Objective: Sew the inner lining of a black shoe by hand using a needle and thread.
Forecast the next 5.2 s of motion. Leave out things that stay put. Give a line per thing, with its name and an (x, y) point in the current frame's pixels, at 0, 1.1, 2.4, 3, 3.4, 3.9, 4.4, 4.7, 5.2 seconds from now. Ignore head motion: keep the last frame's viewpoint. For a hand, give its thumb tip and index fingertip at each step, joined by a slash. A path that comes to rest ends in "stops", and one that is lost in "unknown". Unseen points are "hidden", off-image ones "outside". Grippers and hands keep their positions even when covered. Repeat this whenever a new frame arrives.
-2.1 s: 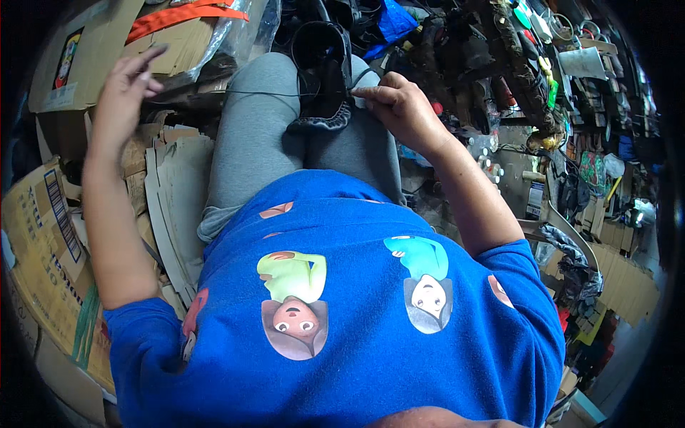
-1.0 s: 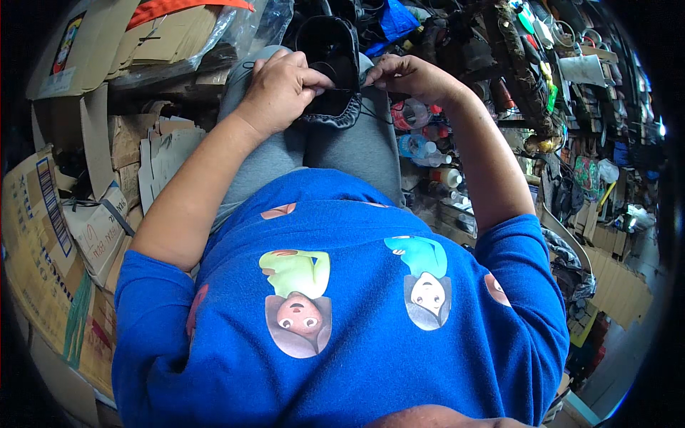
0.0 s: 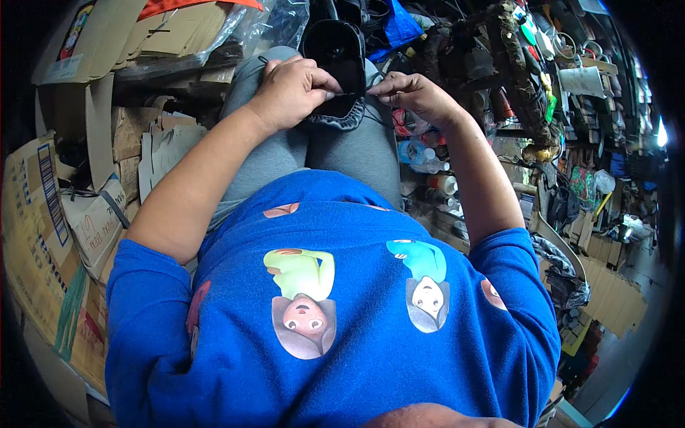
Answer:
left hand: (327, 95)/(333, 92) (331, 97)/(336, 91) (329, 115)/(328, 106) (329, 102)/(331, 96) (323, 108)/(326, 101) (326, 116)/(327, 106) (330, 105)/(331, 101) (321, 110)/(322, 104) (310, 104)/(319, 97)
right hand: (382, 104)/(367, 95) (382, 96)/(370, 93) (375, 117)/(363, 101) (371, 112)/(362, 102) (378, 114)/(365, 94) (382, 110)/(372, 93) (369, 114)/(368, 94) (376, 116)/(369, 95) (386, 106)/(370, 91)

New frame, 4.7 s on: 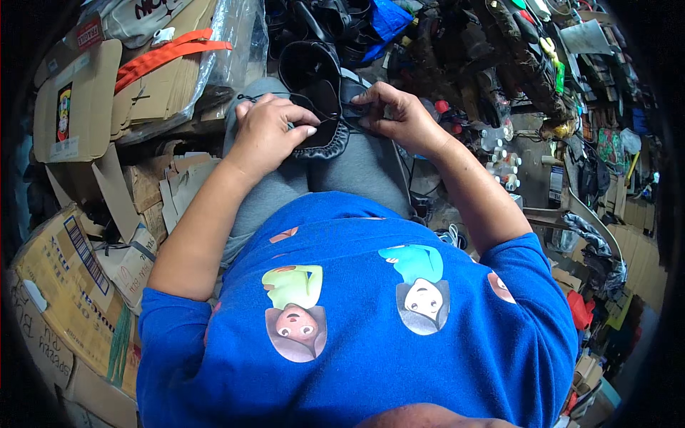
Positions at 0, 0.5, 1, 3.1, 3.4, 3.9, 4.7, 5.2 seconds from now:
right hand: (366, 123)/(354, 104) (375, 110)/(354, 100) (370, 109)/(355, 101) (362, 121)/(350, 110) (359, 124)/(343, 108) (358, 121)/(347, 109) (357, 123)/(344, 110) (356, 127)/(343, 110)

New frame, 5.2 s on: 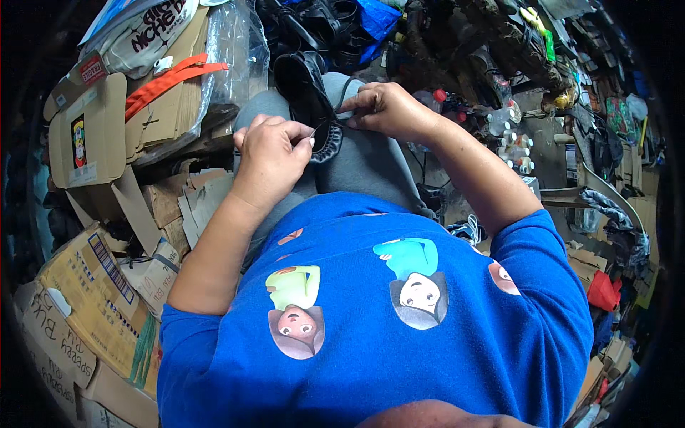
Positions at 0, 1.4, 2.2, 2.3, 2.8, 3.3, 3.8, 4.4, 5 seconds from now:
black shoe: (308, 104) (311, 107) (307, 105) (305, 101) (321, 87) (308, 84) (329, 89) stops
small dark-handled metal tool: hidden hidden hidden hidden outside (538, 32) (389, 68) (408, 112) (388, 125)
left hand: (310, 142)/(309, 135) (282, 107)/(277, 90) (320, 105)/(303, 108) (319, 106)/(305, 108) (340, 106)/(339, 100) (320, 108)/(321, 94) (341, 121)/(344, 108) stops
right hand: (354, 125)/(338, 111) (359, 112)/(343, 107) (444, 136)/(442, 132) (453, 146)/(453, 140) (490, 2)/outside (533, 48)/(527, 34) (371, 92)/(378, 82) (402, 129)/(399, 117) (387, 134)/(385, 119)

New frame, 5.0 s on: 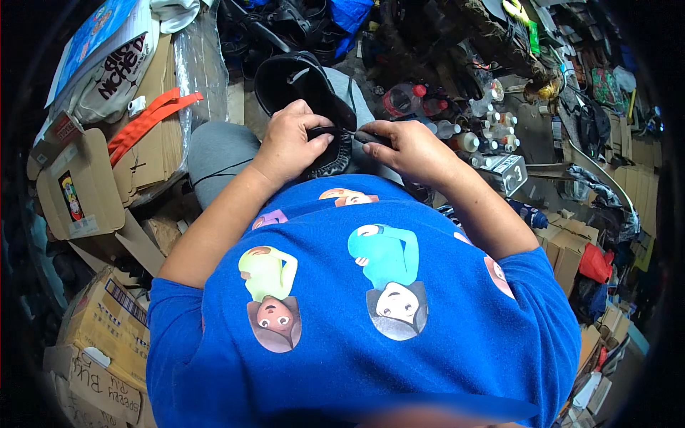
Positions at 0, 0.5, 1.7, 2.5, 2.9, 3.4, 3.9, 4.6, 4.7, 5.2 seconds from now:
black shoe: (309, 109) (311, 107) (309, 109) (310, 107) (308, 108) (308, 108) (310, 109) (305, 110) (306, 113) (272, 115)
small dark-handled metal tool: (370, 138) (366, 132) (367, 137) (366, 136) (365, 139) hidden hidden (419, 90) (475, 38) outside
left hand: (326, 139)/(327, 125) (332, 134)/(334, 124) (326, 145)/(327, 131) (330, 136)/(330, 126) (327, 135)/(331, 127) (323, 133)/(329, 123) (326, 137)/(332, 126) (323, 138)/(329, 122) (327, 137)/(325, 122) (281, 121)/(291, 116)
right hand: (370, 149)/(367, 131) (367, 141)/(365, 127) (374, 137)/(364, 141) (365, 138)/(359, 144) (361, 142)/(357, 146) (357, 139)/(354, 144) (357, 145)/(354, 147) (438, 103)/(427, 92) (484, 58)/(475, 41) outside

